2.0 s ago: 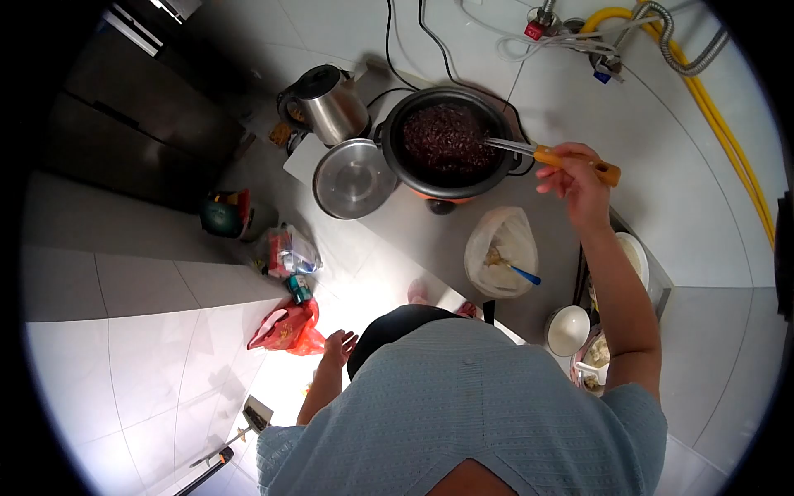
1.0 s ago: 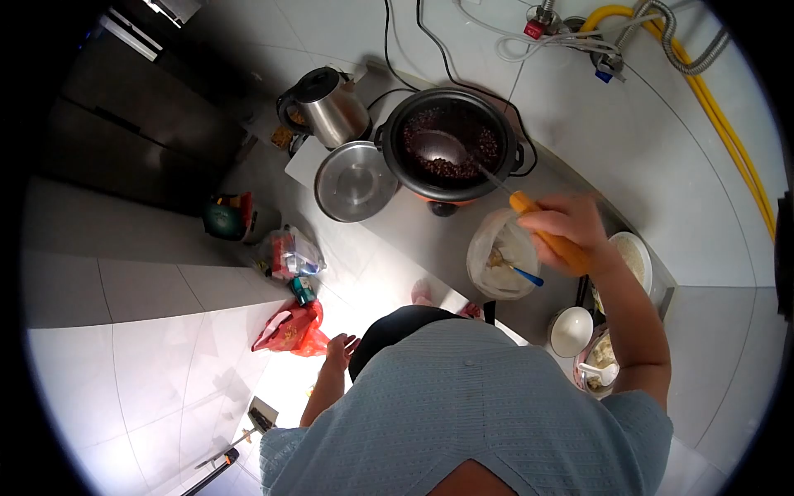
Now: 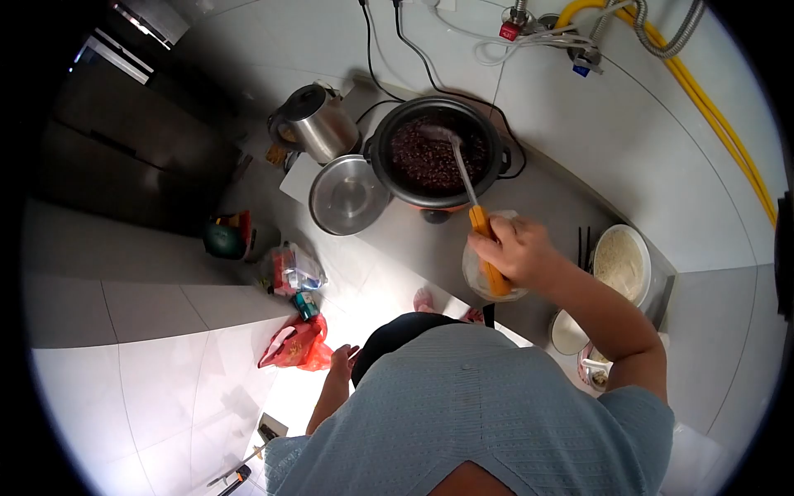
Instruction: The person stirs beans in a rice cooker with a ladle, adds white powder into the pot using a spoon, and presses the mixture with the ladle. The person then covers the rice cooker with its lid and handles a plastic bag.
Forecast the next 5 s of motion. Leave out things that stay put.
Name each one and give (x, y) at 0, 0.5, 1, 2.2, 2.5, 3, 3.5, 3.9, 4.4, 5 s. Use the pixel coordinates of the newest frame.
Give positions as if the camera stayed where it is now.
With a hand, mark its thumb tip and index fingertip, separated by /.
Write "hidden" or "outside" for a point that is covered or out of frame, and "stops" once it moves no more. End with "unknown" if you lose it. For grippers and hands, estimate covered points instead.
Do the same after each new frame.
metal ladle with orange handle: (471, 196) (460, 185) (475, 170) (498, 179) (472, 172) (479, 174) (467, 176) (463, 174) (462, 184) (486, 186)
left hand: (347, 345)/(349, 346) (345, 345)/(347, 344) (346, 343)/(350, 342) (348, 342)/(350, 342) (350, 341)/(352, 341) (348, 344)/(350, 344) (346, 338)/(348, 339) (346, 342)/(350, 342) (345, 340)/(347, 340) (366, 282)/(368, 279)
right hand: (484, 254)/(479, 240) (475, 249)/(465, 223) (483, 223)/(478, 206) (522, 236)/(518, 224) (481, 231)/(476, 210) (471, 196)/(475, 186) (471, 239)/(468, 219) (470, 233)/(462, 208) (462, 241)/(461, 218) (490, 260)/(490, 233)

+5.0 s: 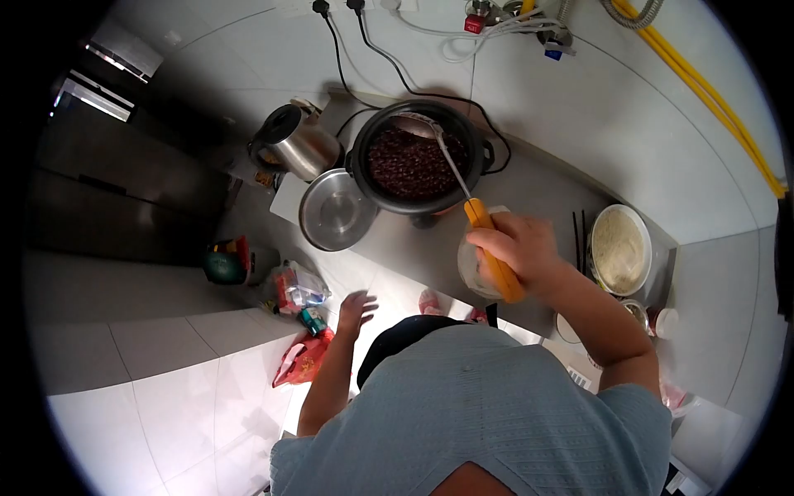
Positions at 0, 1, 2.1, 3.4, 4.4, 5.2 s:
metal ladle with orange handle: (465, 190) (468, 196) (477, 161) (488, 141) (473, 144) (475, 117)
left hand: (364, 294)/(366, 291) (424, 232)/(431, 230) (356, 321)/(361, 323) (361, 353)/(364, 353) stops
right hand: (478, 264)/(474, 238) (491, 251)/(482, 239) (503, 188)/(499, 178) (538, 137)/(528, 135) (517, 164)/(505, 156) (513, 125)/(506, 121)

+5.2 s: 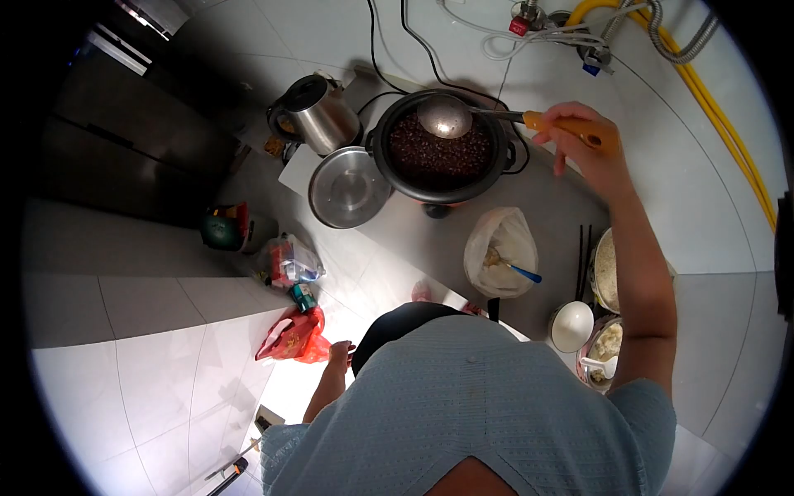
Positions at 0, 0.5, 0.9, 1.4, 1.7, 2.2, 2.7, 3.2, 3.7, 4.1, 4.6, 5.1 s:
metal ladle with orange handle: (515, 117) (505, 151) (503, 151) (491, 145) (483, 143) (462, 121) (524, 134) (526, 159) (531, 169) (530, 156) (506, 134) (475, 148)
left hand: (349, 342)/(352, 341) (350, 342)/(353, 341) (350, 342)/(353, 341) (350, 343)/(353, 343) (351, 345)/(354, 345) (351, 354)/(354, 354) (350, 354)/(353, 355) (347, 345)/(351, 345) (348, 345)/(351, 344) (346, 338)/(349, 338) (345, 340)/(349, 339) (339, 324)/(343, 323)
right hand: (551, 131)/(544, 125) (542, 149)/(536, 143) (538, 151)/(534, 149) (524, 138)/(524, 137) (510, 125)/(514, 127) (483, 100)/(484, 101) (565, 111)/(560, 125) (566, 147)/(562, 152) (577, 173)/(567, 172) (577, 165)/(562, 164) (544, 127)/(535, 130) (511, 149)/(503, 148)

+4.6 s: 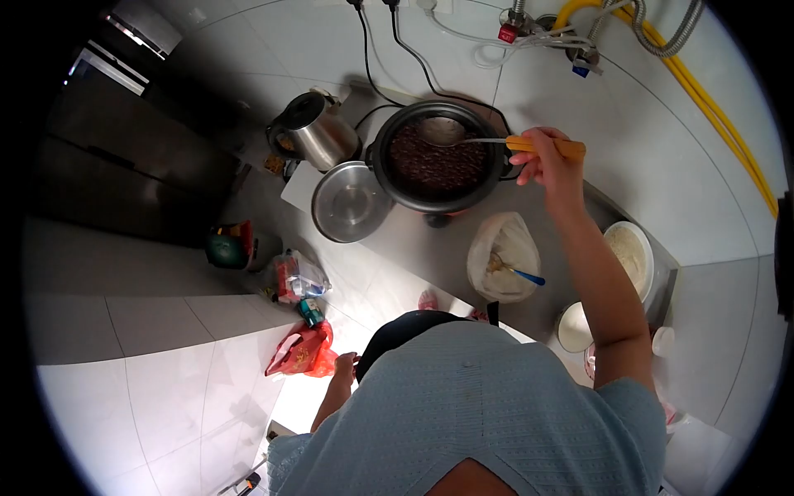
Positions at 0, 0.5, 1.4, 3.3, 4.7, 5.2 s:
metal ladle with orange handle: (499, 141) (471, 158) (463, 196) (642, 176) (495, 193) (495, 193)
round steel cooker lid with black handle: (351, 202) (351, 202) (351, 202) (351, 202) (338, 238) (373, 235)
left hand: (354, 352)/(358, 351) (347, 336)/(351, 336) (357, 279)/(359, 277) (354, 276)/(355, 272) (313, 288)/(317, 279) (318, 293)/(333, 273)
right hand: (535, 132)/(527, 135) (505, 157)/(497, 156) (483, 246)/(480, 230) unknown

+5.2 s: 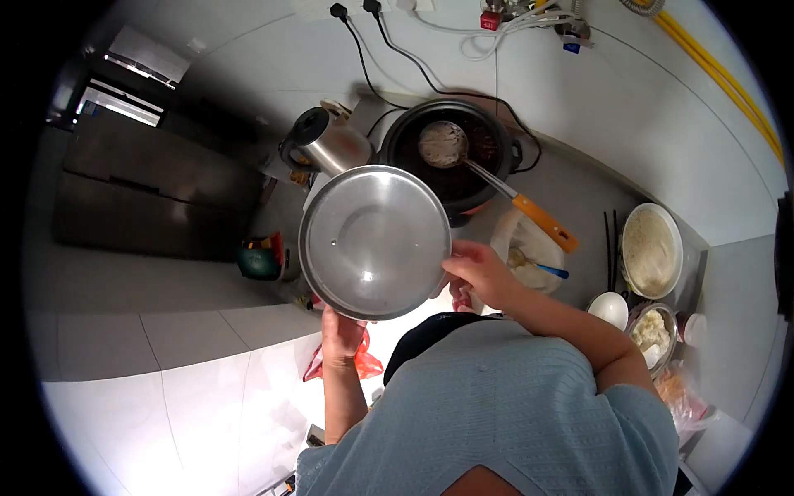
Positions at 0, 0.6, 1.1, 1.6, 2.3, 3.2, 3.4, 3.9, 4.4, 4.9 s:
metal ladle with orange handle: (502, 187) (502, 187) (497, 187) (500, 205) (605, 233) (607, 260) (617, 271) (637, 347) (641, 372) (635, 348)
round steel cooker lid with black handle: (375, 243) (372, 245) (312, 229) (349, 150) (448, 150) stops
small white bowl: (608, 311) (608, 311) (608, 311) (608, 311) (608, 311) (608, 311) (608, 311) (608, 311) (608, 311) (612, 293)
left hand: (332, 301)/(347, 281) (354, 255)/(371, 239) (304, 227)/(314, 205) (341, 161)/(341, 143) (423, 129)/(421, 128) (429, 134)/(428, 134) (427, 136)/(428, 126) (495, 262)/(495, 243) (567, 320)/(570, 311) (572, 298)/(575, 293)
right hand: (444, 264)/(432, 264) (460, 267)/(439, 270) (543, 197)/(512, 204) (521, 263)/(526, 219) (620, 298)/(602, 265) (620, 329)/(603, 294) (625, 338)/(610, 305) (637, 404)/(629, 376) (634, 425)/(626, 397) (629, 400)/(630, 374)

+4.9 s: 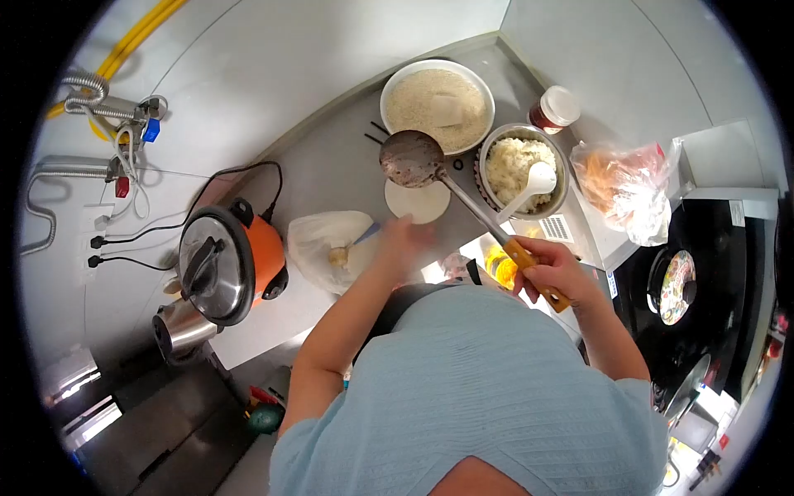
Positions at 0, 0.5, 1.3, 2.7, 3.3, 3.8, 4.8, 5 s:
metal ladle with orange handle: (484, 217) (437, 212) (429, 234) (492, 250) (459, 348) (498, 285) (426, 232) (406, 237)
small white bowl: (417, 196) (394, 178) stops
left hand: (415, 224)/(416, 215) (391, 252)/(393, 242) (323, 281)/(290, 260) (313, 359)/(305, 354) (316, 357)/(308, 353) (314, 358)/(306, 355) (317, 290)/(309, 270) (314, 295)/(309, 293)
right hand: (528, 273)/(509, 242) (477, 268)/(467, 223) (453, 298)/(452, 264) (431, 226)/(421, 178) (392, 339)/(353, 300) (389, 288)/(370, 251) (433, 274)/(441, 262) (408, 280)/(416, 261)

